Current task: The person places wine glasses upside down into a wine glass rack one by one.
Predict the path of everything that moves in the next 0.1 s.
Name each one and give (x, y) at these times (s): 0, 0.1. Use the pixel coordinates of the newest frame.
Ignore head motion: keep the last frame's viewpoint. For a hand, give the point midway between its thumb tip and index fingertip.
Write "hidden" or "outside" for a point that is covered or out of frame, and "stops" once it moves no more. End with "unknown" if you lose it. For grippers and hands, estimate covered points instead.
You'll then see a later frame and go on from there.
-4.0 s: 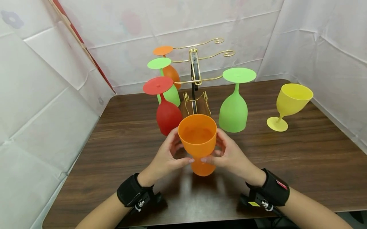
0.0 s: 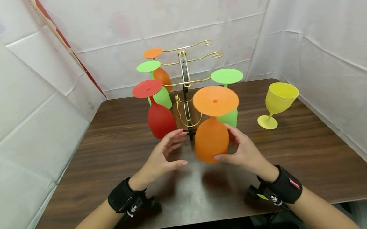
orange plastic wine glass: (213, 132) (220, 131)

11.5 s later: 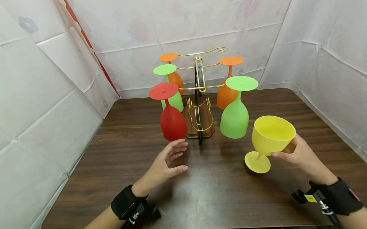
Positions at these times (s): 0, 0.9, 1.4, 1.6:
yellow plastic wine glass: (269, 141) (219, 147) (206, 150) hidden
left hand: (181, 154) (183, 154) (191, 151) unknown
right hand: (268, 141) (216, 146) (203, 148) unknown

